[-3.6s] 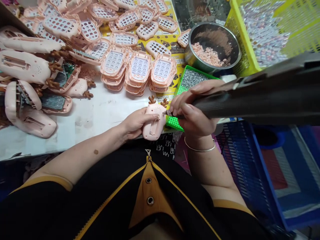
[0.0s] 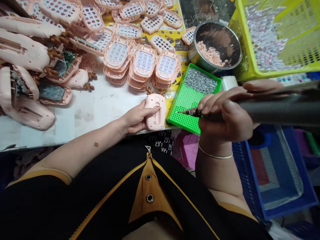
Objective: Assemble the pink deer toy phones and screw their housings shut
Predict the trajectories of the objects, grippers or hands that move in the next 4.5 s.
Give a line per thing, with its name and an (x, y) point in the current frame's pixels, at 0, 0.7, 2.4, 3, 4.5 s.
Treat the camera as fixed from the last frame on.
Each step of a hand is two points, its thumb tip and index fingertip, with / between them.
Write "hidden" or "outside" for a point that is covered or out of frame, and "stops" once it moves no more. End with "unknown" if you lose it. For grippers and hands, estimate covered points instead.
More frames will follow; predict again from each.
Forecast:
electric screwdriver: (260, 109) (248, 132) (252, 114) (233, 137) (228, 175)
pink deer toy phone: (155, 111) (154, 112) (155, 111) (155, 111) (130, 122)
left hand: (161, 111)/(159, 100) (160, 111)/(158, 100) (159, 108)/(156, 97) (159, 110)/(157, 98) (125, 126)/(134, 116)
right hand: (220, 104)/(227, 92) (174, 133)/(189, 130) (212, 115)/(210, 105) (173, 132)/(177, 119) unknown

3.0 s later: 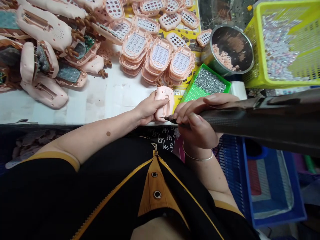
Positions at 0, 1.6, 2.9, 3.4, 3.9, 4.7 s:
electric screwdriver: (250, 121) (249, 131) stops
pink deer toy phone: (164, 104) (146, 105) (50, 125) hidden hidden hidden
pink antlered housing with circuit board: hidden outside outside outside outside (87, 116)
left hand: (169, 103)/(168, 92) (144, 105)/(149, 101) (21, 133)/(50, 117) (10, 91)/outside outside (51, 87)/(116, 103)

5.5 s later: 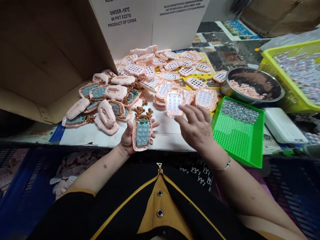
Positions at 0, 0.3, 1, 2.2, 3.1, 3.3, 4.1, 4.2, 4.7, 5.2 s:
pink antlered housing with circuit board: (142, 132) (140, 137) (149, 142) (157, 129) (156, 135) (159, 136) (165, 137) (165, 140) (178, 133) (173, 130)
pink keypad front housing: (174, 103) (158, 128) (163, 138) (160, 131) hidden hidden hidden hidden hidden hidden
left hand: (129, 121)/(154, 121) (127, 125)/(153, 121) (139, 126)/(160, 132) unknown
right hand: (178, 121)/(172, 121) (166, 146)/(162, 143) (170, 142)/(158, 129) (155, 142)/(155, 124) (156, 142)/(153, 135) (162, 143)/(155, 138) (165, 144)/(161, 129) (165, 147)/(161, 131) (174, 138)/(172, 127) (179, 129)/(167, 123)

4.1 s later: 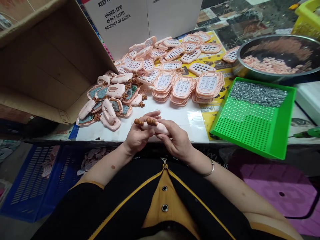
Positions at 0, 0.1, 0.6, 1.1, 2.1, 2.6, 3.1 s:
pink antlered housing with circuit board: (153, 127) (152, 130) (169, 123) (168, 120) (142, 116) (165, 122) (195, 123)
left hand: (157, 130)/(157, 122) (154, 133)/(155, 125) (163, 125)/(165, 116) (168, 129)/(165, 117) (130, 106)/(148, 98) (164, 119)/(175, 113) (204, 119)/(202, 113)
right hand: (158, 135)/(154, 121) (157, 137)/(153, 123) (168, 129)/(167, 118) (173, 119)/(164, 115) (144, 133)/(149, 126) (162, 130)/(172, 131) unknown

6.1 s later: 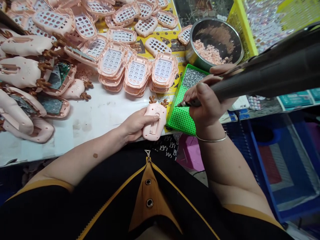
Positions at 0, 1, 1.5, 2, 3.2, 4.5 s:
electric screwdriver: hidden hidden hidden (248, 85) (268, 73) (255, 133)
pink antlered housing with circuit board: (154, 121) (155, 123) (154, 124) (154, 126) (153, 115) (152, 115)
left hand: (161, 119)/(163, 110) (163, 120)/(164, 113) (164, 119)/(163, 116) (165, 120)/(163, 120) (157, 112)/(155, 103) (157, 112)/(153, 103)

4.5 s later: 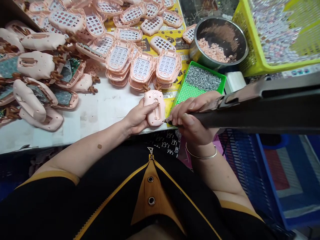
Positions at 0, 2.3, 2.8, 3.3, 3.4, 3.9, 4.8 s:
electric screwdriver: (250, 113) hidden (242, 125) (272, 168) (279, 178) hidden hidden
pink antlered housing with circuit board: (154, 108) (156, 109) (156, 109) (139, 113) (137, 123) (111, 130) (104, 136)
left hand: (160, 105)/(156, 97) (161, 106)/(157, 95) (160, 105)/(157, 96) (140, 110)/(141, 104) (133, 123)/(137, 112) (99, 143)/(115, 126) (93, 142)/(106, 121)

